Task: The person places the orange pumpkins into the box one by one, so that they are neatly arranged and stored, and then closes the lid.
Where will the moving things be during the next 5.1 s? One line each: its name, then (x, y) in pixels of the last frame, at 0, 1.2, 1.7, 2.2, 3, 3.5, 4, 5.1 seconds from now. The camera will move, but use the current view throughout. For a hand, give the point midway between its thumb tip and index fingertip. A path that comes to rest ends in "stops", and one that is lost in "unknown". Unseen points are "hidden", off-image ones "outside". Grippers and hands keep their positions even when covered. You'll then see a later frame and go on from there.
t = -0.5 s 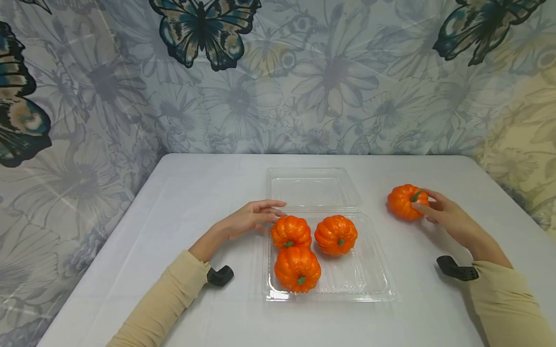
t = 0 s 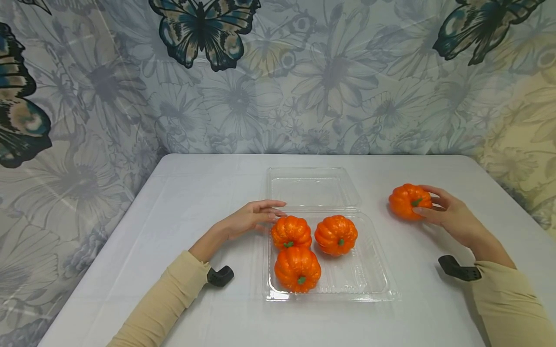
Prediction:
orange pumpkin: (409, 201) (399, 188) (382, 198) (371, 212) (354, 243) (346, 259) (344, 261) (341, 262)
left hand: (288, 212) (284, 205) (284, 205) (284, 206) (284, 206) (284, 206) (284, 206) (277, 198)
right hand: (426, 197) (417, 186) (399, 195) (386, 209) (368, 237) (357, 254) (352, 258) (376, 206)

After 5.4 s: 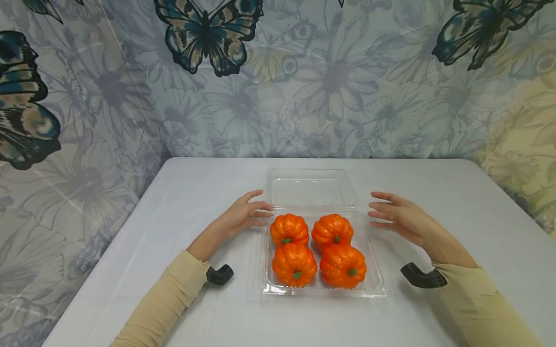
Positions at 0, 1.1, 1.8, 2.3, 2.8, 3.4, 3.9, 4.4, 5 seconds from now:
clear plastic clamshell box: (320, 236) (320, 228) (325, 240) (325, 248) (323, 252) (318, 237) (317, 221) stops
left hand: (272, 197) (275, 205) (273, 205) (275, 203) (275, 203) (269, 207) (268, 238) (270, 240) (271, 242)
right hand: (380, 200) (368, 204) (368, 210) (373, 212) (368, 212) (367, 198) (368, 190) (375, 213) (374, 243)

